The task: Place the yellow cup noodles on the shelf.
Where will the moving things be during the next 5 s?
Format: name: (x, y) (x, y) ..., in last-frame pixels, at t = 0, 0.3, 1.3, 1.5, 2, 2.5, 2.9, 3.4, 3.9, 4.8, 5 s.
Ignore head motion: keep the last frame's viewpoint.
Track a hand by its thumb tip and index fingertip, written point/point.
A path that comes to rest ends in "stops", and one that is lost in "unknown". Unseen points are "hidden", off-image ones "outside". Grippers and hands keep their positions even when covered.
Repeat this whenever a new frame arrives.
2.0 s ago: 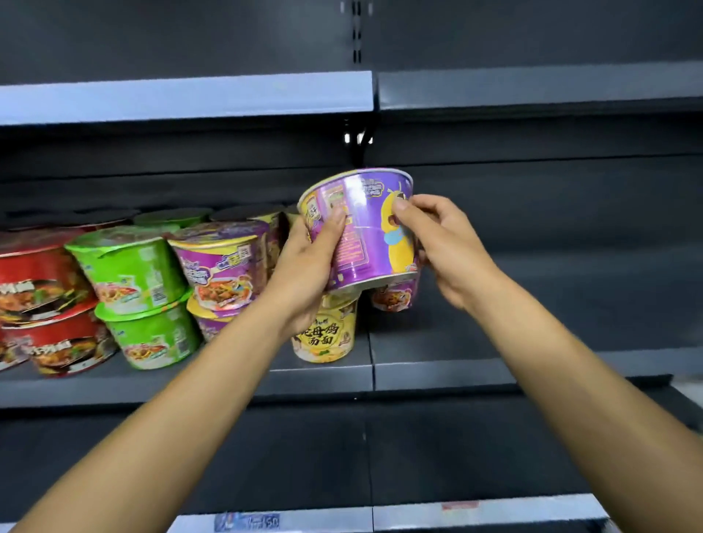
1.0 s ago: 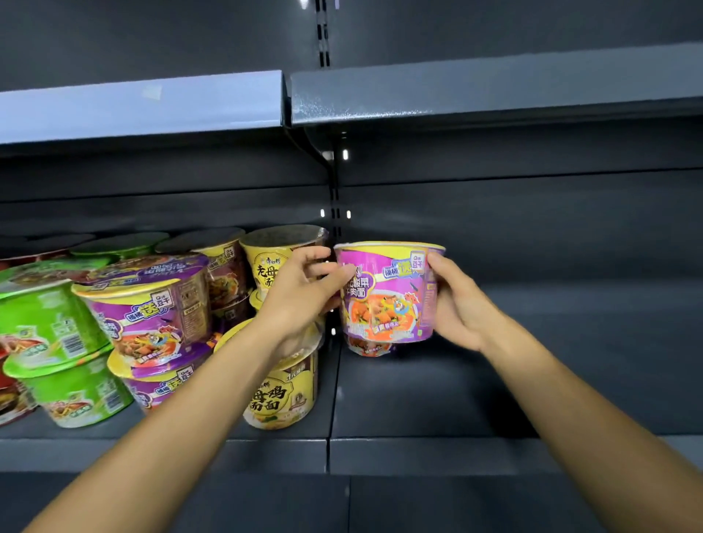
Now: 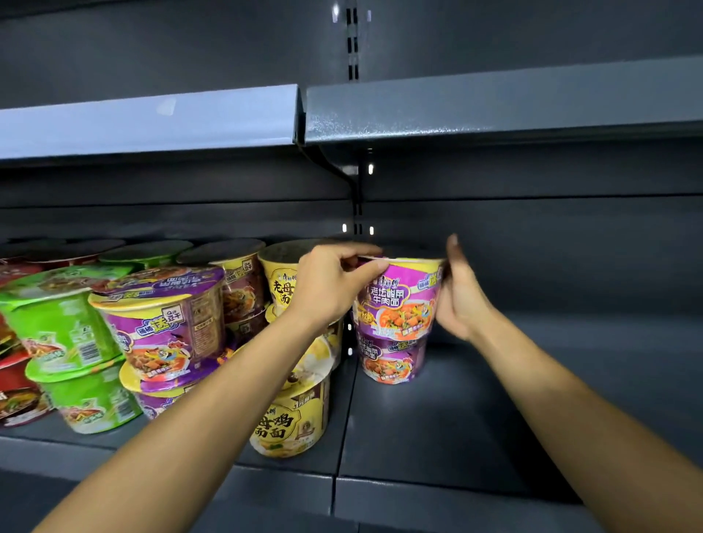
left hand: (386, 259)/(379, 248) (382, 266)/(378, 253) (376, 268)/(378, 237) (371, 266)/(371, 244) (280, 295)/(293, 303) (19, 474)/(4, 498) outside outside outside outside outside
right hand: (442, 237)/(401, 257) (418, 243)/(406, 250) (444, 234)/(428, 252) (462, 244)/(455, 249) (276, 276)/(255, 286) (6, 440)/outside outside outside outside outside outside

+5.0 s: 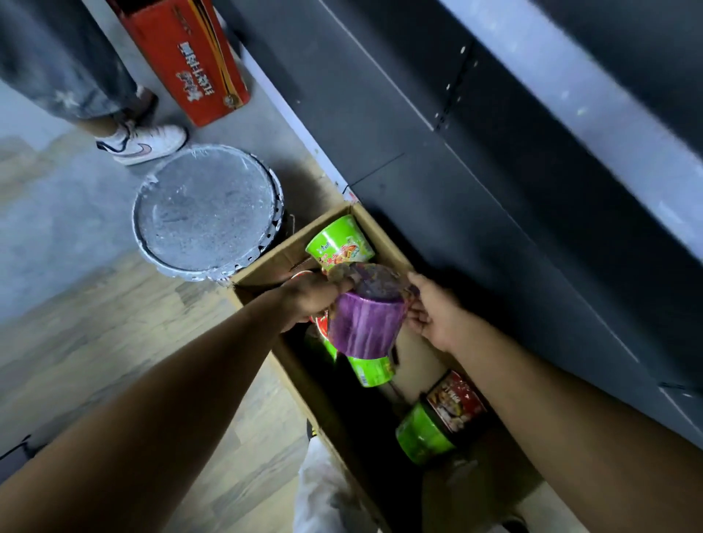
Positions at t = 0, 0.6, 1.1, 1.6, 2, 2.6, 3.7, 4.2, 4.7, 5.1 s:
purple noodle cup: (367, 312) outside hidden hidden hidden hidden hidden hidden hidden hidden
left hand: (357, 272)/(351, 286) outside/(664, 390) unknown
right hand: (404, 275)/(405, 292) outside unknown

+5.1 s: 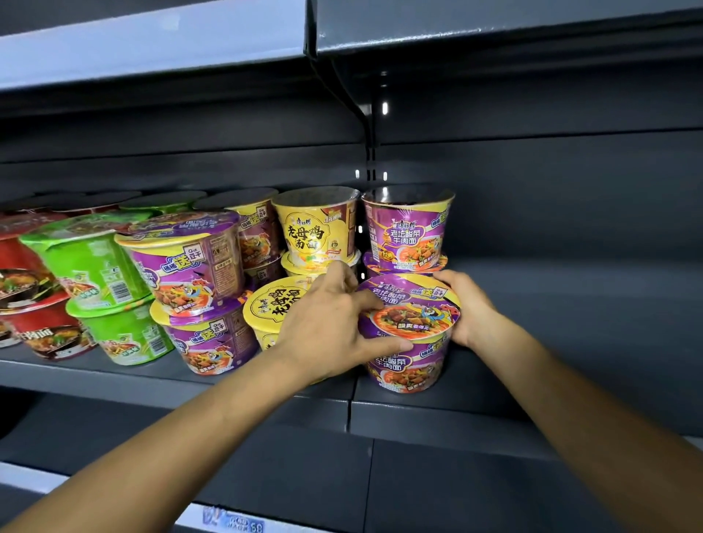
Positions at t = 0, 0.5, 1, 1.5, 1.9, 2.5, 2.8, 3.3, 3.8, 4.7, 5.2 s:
left hand: (412, 346)/(386, 301) (412, 347)/(385, 307) (411, 346)/(387, 304) (371, 317)/(360, 305) (253, 354)/(255, 333) outside outside outside outside outside outside
right hand: (423, 272)/(415, 284) (418, 279)/(413, 288) (433, 279)/(431, 284) (430, 243)/(425, 246) (299, 272)/(282, 275) (23, 529)/outside outside outside outside outside outside

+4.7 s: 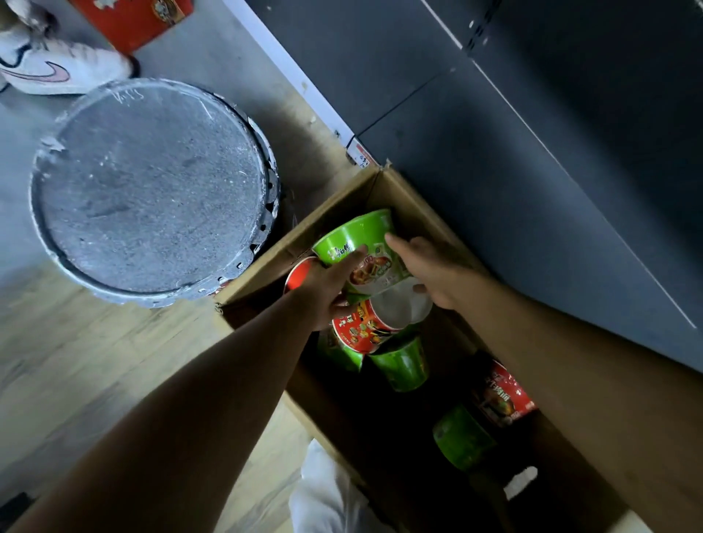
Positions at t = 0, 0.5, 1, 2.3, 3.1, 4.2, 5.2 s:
green noodle cup: (362, 253) (471, 368) hidden hidden hidden hidden hidden
left hand: (371, 244)/(353, 260) (499, 365)/(455, 367) unknown
right hand: (385, 233)/(400, 243) (510, 347)/(493, 369) unknown

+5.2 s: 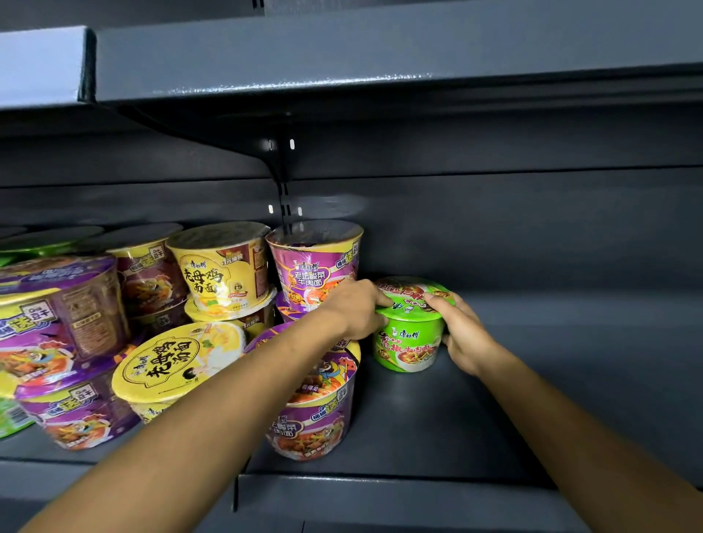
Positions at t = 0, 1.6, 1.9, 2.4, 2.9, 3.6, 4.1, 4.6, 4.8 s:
green noodle cup: (410, 325) (393, 332) stops
left hand: (388, 314)/(391, 292) (197, 323)/(188, 343) outside outside outside outside outside outside outside
right hand: (421, 292)/(423, 287) (193, 294)/(176, 308) outside outside outside outside outside outside outside

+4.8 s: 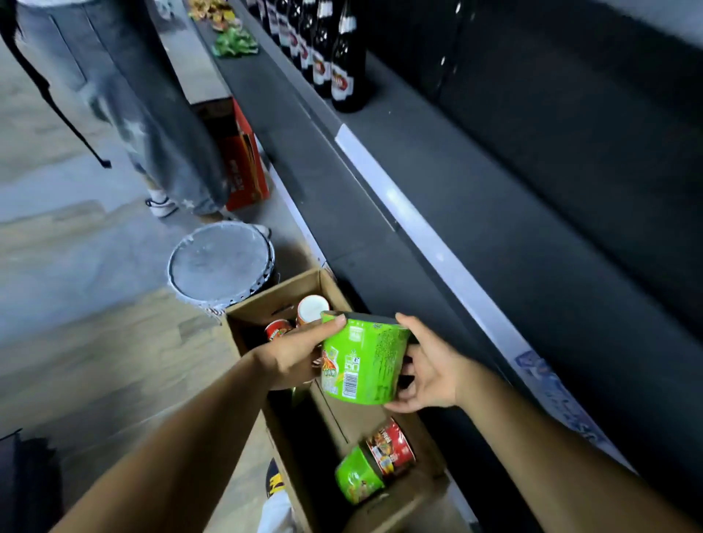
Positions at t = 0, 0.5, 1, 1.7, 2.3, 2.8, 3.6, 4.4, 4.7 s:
green noodle cup: (362, 358) (520, 343) outside hidden hidden hidden hidden hidden hidden
left hand: (352, 323)/(360, 332) (516, 278)/(508, 236) unknown
right hand: (390, 317)/(373, 347) (598, 255)/(478, 313) outside unknown

